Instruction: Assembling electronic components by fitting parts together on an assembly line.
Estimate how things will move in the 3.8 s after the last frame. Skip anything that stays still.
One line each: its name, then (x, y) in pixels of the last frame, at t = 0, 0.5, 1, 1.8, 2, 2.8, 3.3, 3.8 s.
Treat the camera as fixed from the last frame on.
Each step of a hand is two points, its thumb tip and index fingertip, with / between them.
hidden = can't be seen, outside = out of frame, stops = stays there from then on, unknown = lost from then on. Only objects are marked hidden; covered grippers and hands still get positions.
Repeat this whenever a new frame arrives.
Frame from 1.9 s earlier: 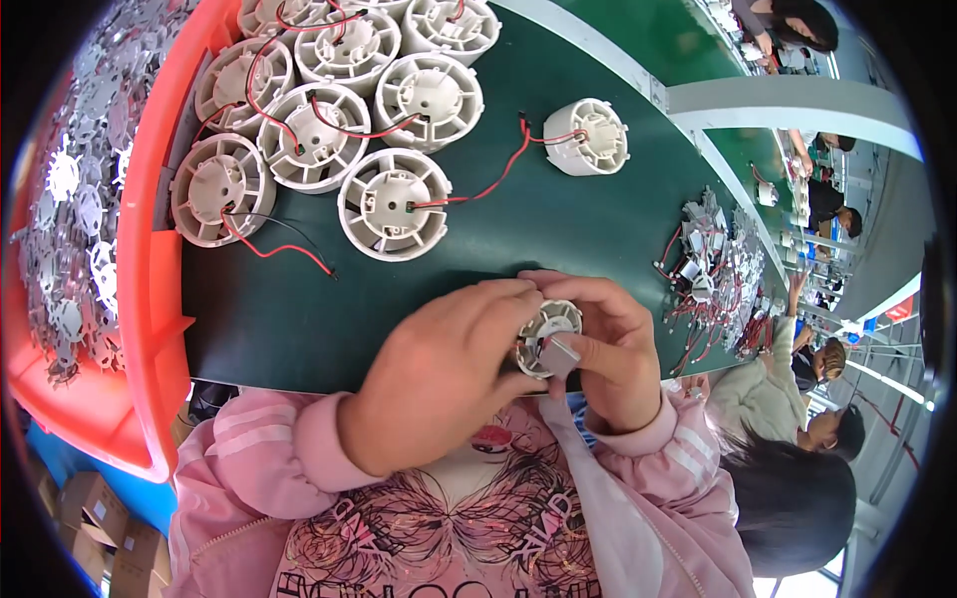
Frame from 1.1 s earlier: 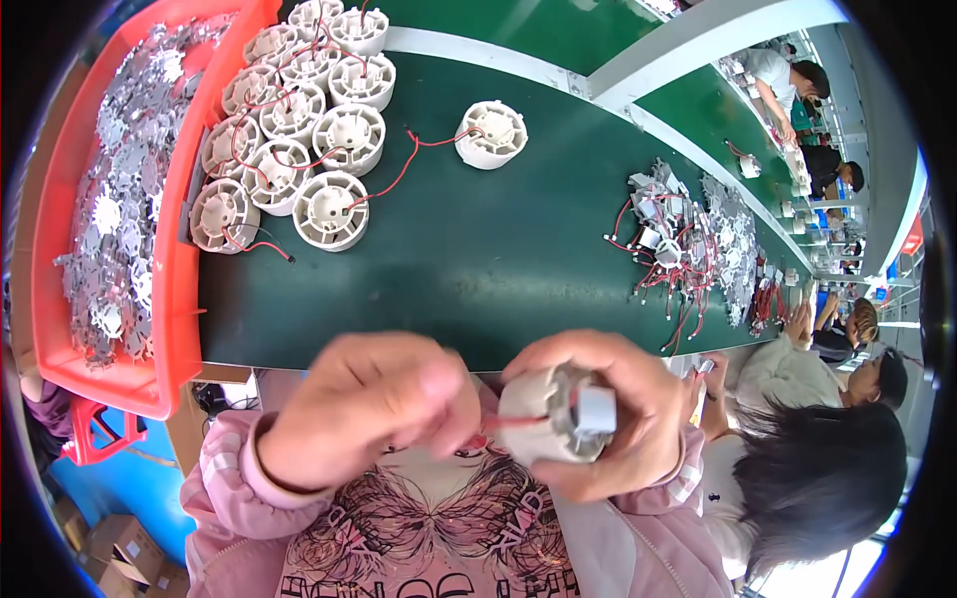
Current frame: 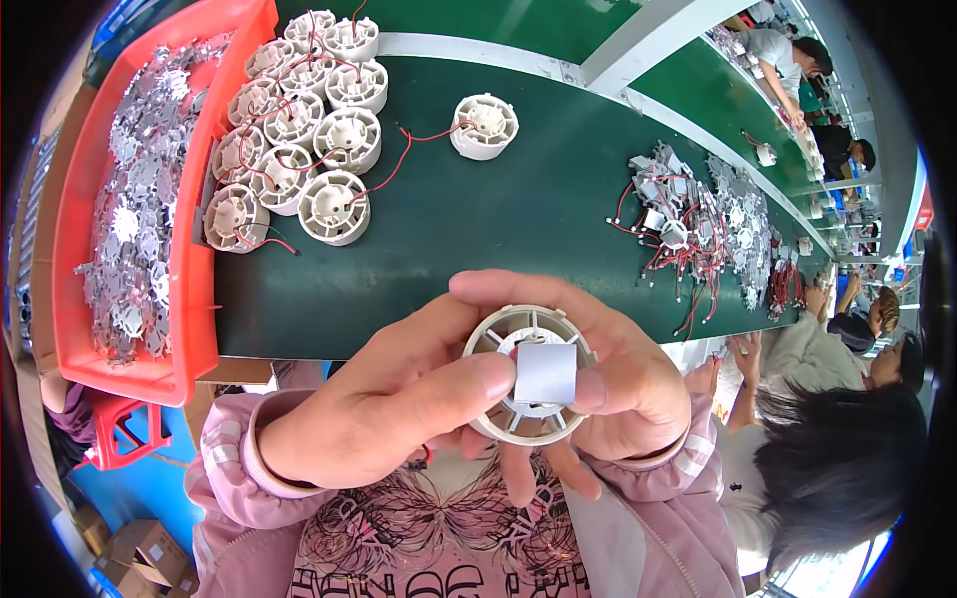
white round plastic housing: (528, 375) (505, 339) (557, 4) (667, 67) (692, 87) stops
white round plastic housing: hidden outside outside outside outside (462, 266) (470, 273) (486, 279)
white round plastic housing: hidden outside outside outside outside (602, 126) (544, 118) (544, 118)
gray square module with wires: (546, 374) (537, 343) hidden hidden hidden hidden hidden hidden
left hand: (496, 362)/(535, 338) (495, 341)/(500, 279) (444, 257)/(453, 215) (447, 312)/(472, 293) (443, 298)/(470, 282) (468, 297)/(464, 228) (457, 296)/(443, 243) (427, 310)/(403, 311)
right hand: (583, 394)/(463, 289) (520, 375)/(484, 267) (534, 24)/(550, 0) outside outside (544, 169)/(592, 97) (483, 312)/(481, 203) (477, 323)/(486, 246)

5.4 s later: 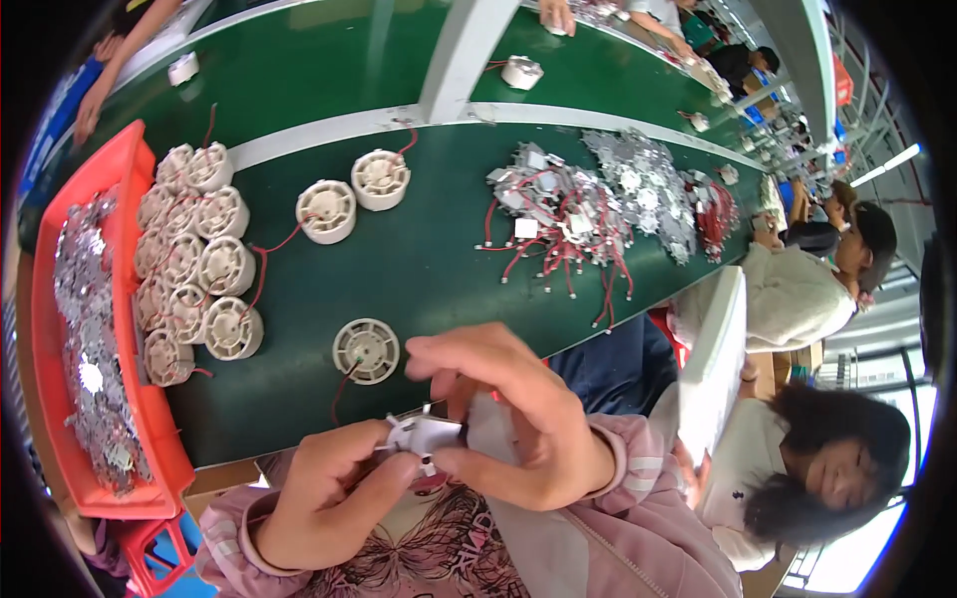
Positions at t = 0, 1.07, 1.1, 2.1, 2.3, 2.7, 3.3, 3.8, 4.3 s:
white round plastic housing: (365, 351) (365, 351) (365, 351) (372, 361) (372, 361) (375, 361) (379, 362) stops
gray square module with wires: (432, 437) (427, 456) (426, 452) (393, 354) (393, 356) (394, 357) (401, 356) (395, 358) (403, 361)
left hand: (405, 480)/(426, 445) (401, 473)/(405, 464) (400, 471)/(405, 459) (402, 394)/(353, 329) (403, 395)/(356, 330) (404, 394)/(359, 330) (406, 396)/(362, 333) stops
right hand: (429, 465)/(409, 395) (438, 479)/(402, 430) (437, 476)/(401, 429) (418, 378)/(366, 347) (414, 379)/(362, 344) (416, 378)/(364, 341) (420, 381)/(373, 343) stops

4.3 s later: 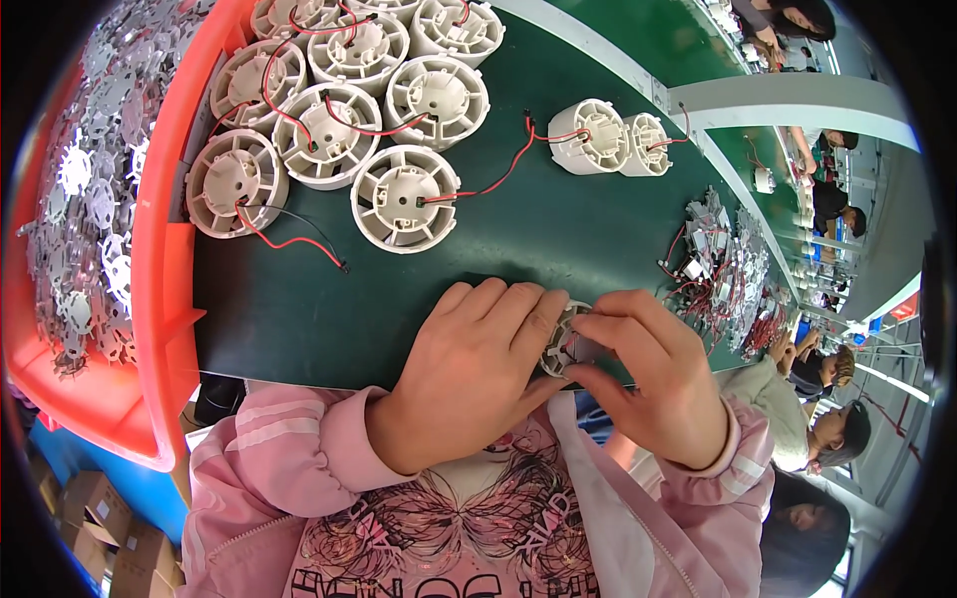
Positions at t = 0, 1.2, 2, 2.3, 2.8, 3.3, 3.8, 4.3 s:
white round plastic housing: (568, 341) (569, 343) (567, 346) (566, 345) (570, 346) (592, 368) (633, 449) (647, 464)
gray square module with wires: (585, 347) (581, 356) (575, 345) (571, 347) (568, 356) (600, 360) (641, 425) (643, 435)
left hand: (551, 379)/(559, 296) (545, 380)/(560, 298) (540, 348)/(545, 299) (539, 345)/(536, 299) (536, 353)/(540, 303) (552, 357)/(540, 349) (571, 472)/(544, 448) (630, 451)/(611, 390)
right hand: (580, 375)/(579, 324) (574, 354)/(574, 282) (584, 338)/(558, 285) (589, 332)/(553, 289) (587, 338)/(553, 294) (541, 389)/(577, 301) (563, 486)/(602, 389) (561, 506)/(676, 361)

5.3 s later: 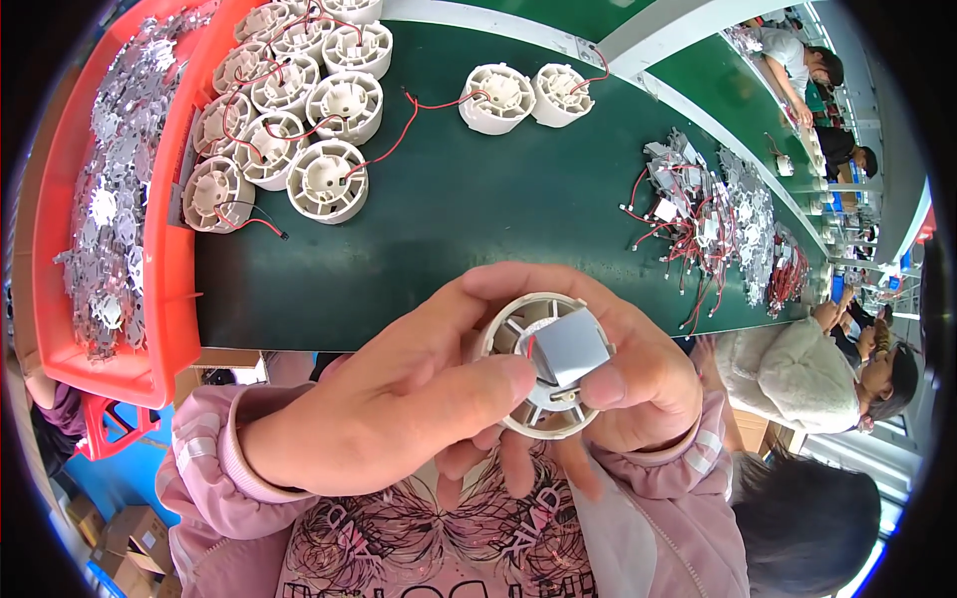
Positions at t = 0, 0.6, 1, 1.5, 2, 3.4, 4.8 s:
white round plastic housing: (544, 366) (526, 364) (575, 352) (669, 254) outside outside outside
gray square module with wires: (571, 345) (561, 356) (629, 335) (701, 255) hidden outside hidden
left hand: (543, 366)/(527, 321) (521, 372)/(515, 292) (502, 404)/(470, 387) (488, 288)/(491, 275) (423, 259)/(440, 236) (422, 293)/(443, 267) (503, 354)/(532, 279)
right hand: (598, 395)/(470, 284) (551, 436)/(493, 286) (535, 433)/(551, 283) (593, 338)/(622, 189) outside (526, 279)/(539, 209) (522, 427)/(518, 406)

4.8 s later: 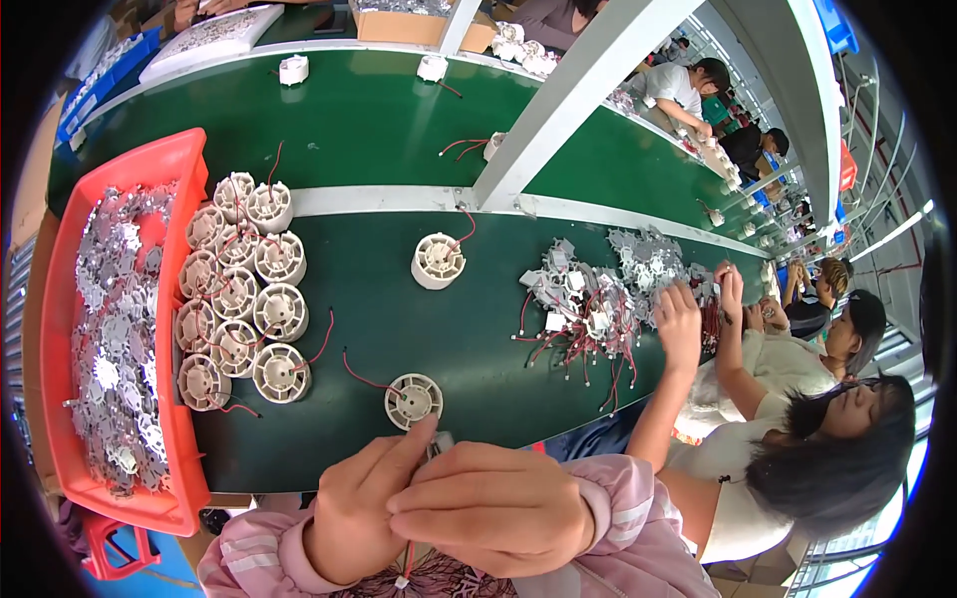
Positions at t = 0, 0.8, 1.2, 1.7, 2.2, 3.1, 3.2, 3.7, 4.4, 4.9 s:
white round plastic housing: (413, 402) (413, 402) (421, 410) (443, 416) (449, 426) hidden hidden hidden (457, 381) (479, 467)
gray square module with wires: (440, 446) (438, 450) (436, 407) (462, 418) (456, 426) hidden hidden hidden hidden (494, 474)
left hand: (424, 476)/(426, 425) (396, 461)/(404, 432) (402, 438)/(407, 371) (436, 453)/(422, 379) (441, 460)/(423, 391) (468, 436)/(441, 389) (468, 434)/(445, 386) (464, 433)/(445, 382) (454, 430)/(451, 385) (368, 496)/(369, 508)
right hand: (422, 520)/(402, 508) (441, 476)/(429, 430) (445, 429)/(430, 380) (464, 438)/(448, 390) (465, 447)/(440, 402) (465, 398)/(449, 376) (470, 398)/(456, 372) (464, 389)/(452, 379) (451, 425)/(439, 373) (479, 512)/(435, 430)

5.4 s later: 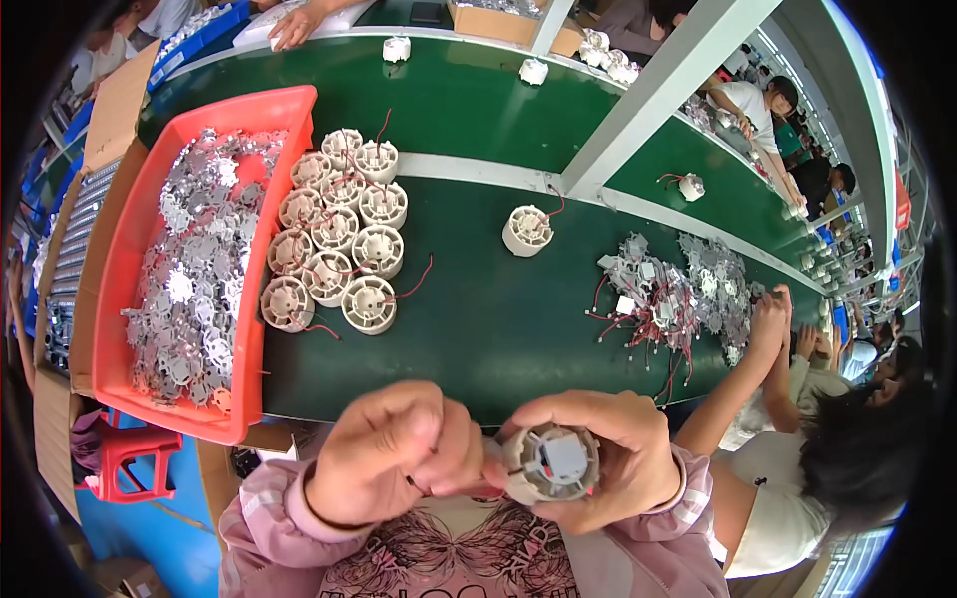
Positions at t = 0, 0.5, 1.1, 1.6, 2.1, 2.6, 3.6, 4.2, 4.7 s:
white round plastic housing: (547, 463) (522, 423) (500, 383) (525, 125) (548, 127) (548, 127) (548, 127) hidden hidden
white round plastic housing: (534, 70) (534, 70) (534, 70) (534, 70) (534, 70) (519, 85) (501, 367) (479, 358) (491, 335)
white round plastic housing: (396, 49) (396, 49) (396, 49) (396, 49) (396, 49) (396, 49) (502, 300) (528, 230) (521, 208)
gray square module with wires: (564, 456) (530, 423) (501, 380) (535, 118) hidden hidden hidden hidden hidden
left hand: (405, 420)/(416, 465) (503, 408)/(510, 407) (476, 372)/(498, 385) (434, 306)/(399, 239) (424, 338)/(437, 304) (407, 333)/(416, 317) (514, 402)/(481, 315) (478, 395)/(489, 334) (480, 373)/(492, 312)
right hand: (539, 503)/(521, 419) (502, 481)/(513, 343) (537, 388)/(481, 309) (519, 129)/(530, 101) (529, 63)/(555, 54) (506, 77)/(518, 60) (490, 365)/(518, 290) (540, 280)/(558, 248) (699, 299)/(702, 282)

